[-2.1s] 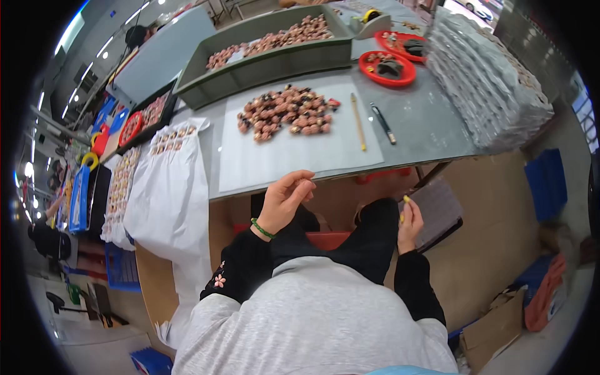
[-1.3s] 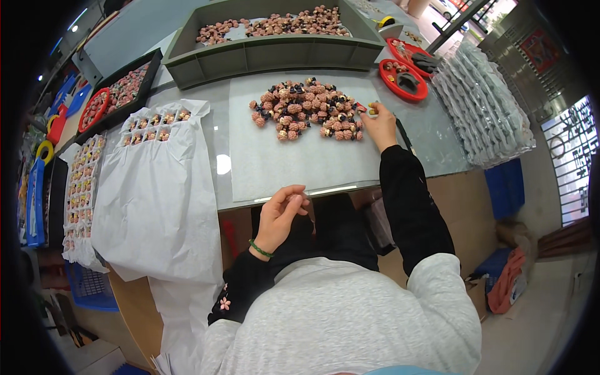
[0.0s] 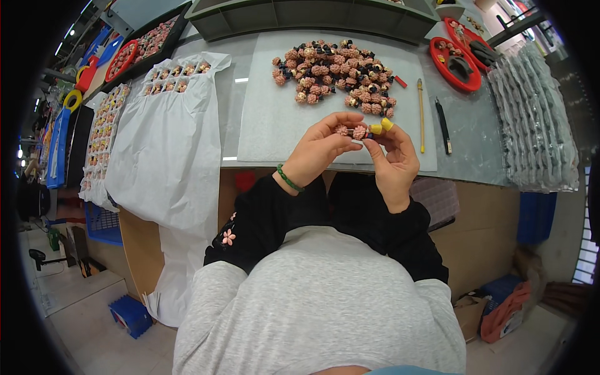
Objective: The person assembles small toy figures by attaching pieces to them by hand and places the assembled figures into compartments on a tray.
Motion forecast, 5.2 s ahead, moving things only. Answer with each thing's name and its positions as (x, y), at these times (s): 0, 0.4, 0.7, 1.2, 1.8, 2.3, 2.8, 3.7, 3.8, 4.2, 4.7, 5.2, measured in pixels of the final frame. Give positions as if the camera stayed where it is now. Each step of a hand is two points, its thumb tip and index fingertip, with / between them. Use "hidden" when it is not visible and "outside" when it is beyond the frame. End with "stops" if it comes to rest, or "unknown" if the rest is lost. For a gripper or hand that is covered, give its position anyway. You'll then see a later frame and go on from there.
small pink-haired toy figure: (362, 132) (359, 126) (352, 122) (226, 69) hidden hidden (201, 74) stops
left hand: (354, 137)/(362, 122) (352, 121)/(355, 103) (356, 133)/(356, 107) (234, 77)/(226, 55) (217, 90)/(196, 78) (210, 78)/(191, 66) (339, 62)/(329, 46) (348, 110)/(353, 94) (347, 101)/(347, 90) (343, 124)/(342, 110) (341, 108)/(340, 94) (332, 94)/(341, 84)
right hand: (368, 143)/(384, 121) (366, 129)/(372, 112) (361, 126)/(366, 107) (354, 127)/(353, 117) (350, 137)/(350, 129) (347, 137)/(348, 129) (346, 137)/(350, 126) (353, 120)/(355, 101) (359, 109)/(361, 94) (367, 99)/(372, 90) (365, 100)/(369, 93) (356, 103)/(362, 95)

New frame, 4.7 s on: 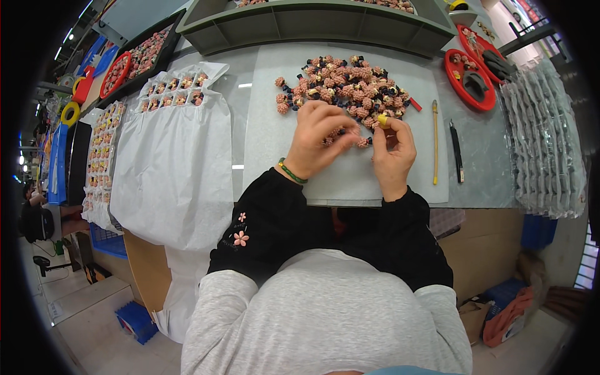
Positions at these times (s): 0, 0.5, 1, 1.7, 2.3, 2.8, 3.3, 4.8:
left hand: (353, 141)/(352, 126) (344, 126)/(353, 113) (348, 129)/(355, 111) (342, 120)/(353, 104) (347, 125)/(362, 117) (351, 133)/(351, 120) (347, 130)/(349, 119) (136, 107)/(132, 93)
right hand: (379, 129)/(382, 121) (369, 136)/(377, 128) (363, 137)/(374, 126) (408, 139)/(415, 129) (364, 140)/(374, 126) (360, 138)/(374, 121) (365, 137)/(376, 123) (391, 129)/(373, 122)

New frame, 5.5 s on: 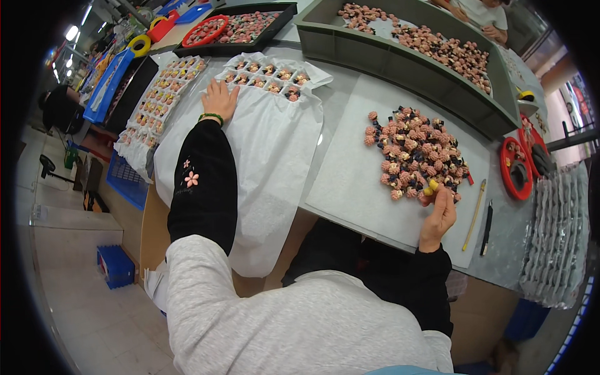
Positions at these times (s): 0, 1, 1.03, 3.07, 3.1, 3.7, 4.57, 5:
left hand: (237, 89)/(222, 80) (360, 98)/(357, 90) (367, 102)/(361, 93) (415, 162)/(423, 160) (416, 164)/(423, 163) (417, 181)/(424, 164) (419, 183)/(428, 157) (425, 181)/(434, 161)
right hand: (445, 193)/(432, 184) (437, 190)/(427, 182) (437, 190)/(427, 182) (427, 184)/(441, 178) (426, 186)/(440, 180) (424, 188)/(442, 176) (426, 186)/(433, 183) (446, 186)/(441, 176)

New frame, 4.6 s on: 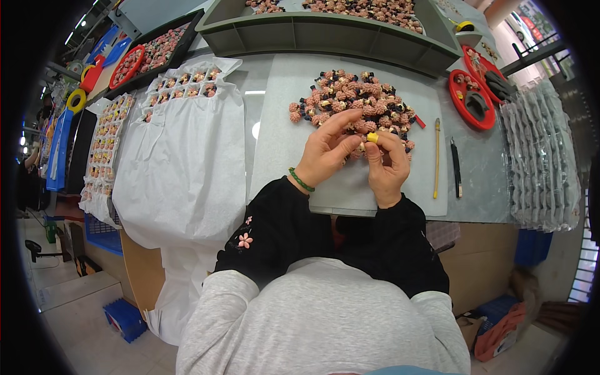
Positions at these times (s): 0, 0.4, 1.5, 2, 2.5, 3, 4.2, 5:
small pink-haired toy figure: (363, 142) (361, 131) hidden hidden (159, 113) stops
small pink-haired toy figure: hidden hidden hidden hidden hidden (361, 129) (338, 110) (357, 122)
left hand: (357, 143)/(359, 113) (364, 139)/(366, 115) (167, 105)/(158, 101) (177, 98)/(156, 100) (322, 112)/(331, 98) (359, 138)/(364, 120) (325, 106)/(335, 92) (349, 125)/(356, 110)
right hand: (366, 144)/(374, 138) (391, 137)/(383, 129) (388, 138)/(377, 133) (385, 139)/(374, 133) (383, 138)/(373, 133) (370, 139)/(372, 127) (368, 116)/(372, 96) (366, 136)/(380, 116)

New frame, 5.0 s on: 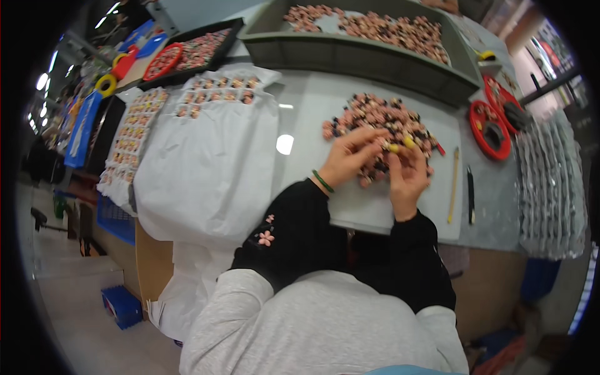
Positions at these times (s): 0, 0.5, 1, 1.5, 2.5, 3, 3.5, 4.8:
left hand: (377, 147)/(385, 134) (376, 152)/(384, 136) (377, 155)/(385, 136) (377, 153)/(385, 133) (380, 155)/(384, 131) (384, 157)/(389, 147) (375, 147)/(378, 137) (386, 166)/(393, 143)

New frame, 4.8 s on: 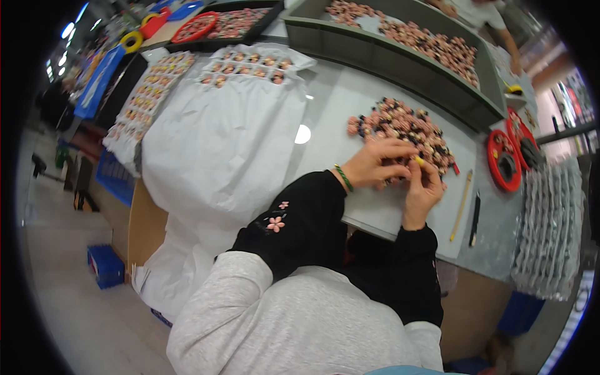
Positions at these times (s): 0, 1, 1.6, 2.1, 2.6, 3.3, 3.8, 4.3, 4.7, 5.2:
left hand: (405, 172)/(416, 152) (245, 84)/(237, 79) (302, 94)/(287, 71) (367, 165)/(349, 131) (370, 167)/(353, 143) (366, 157)/(352, 138) (370, 167)/(351, 145) (369, 167)/(351, 145) (368, 166)/(350, 148) (369, 166)/(355, 144)
right hand: (416, 163)/(417, 160) (419, 162)/(420, 153) (408, 162)/(411, 150) (380, 248)/(382, 241) (356, 266)/(357, 264) (367, 236)/(374, 229) (342, 243)/(348, 228) (325, 255)/(320, 246) (314, 265)/(299, 253) (409, 278)/(418, 269)

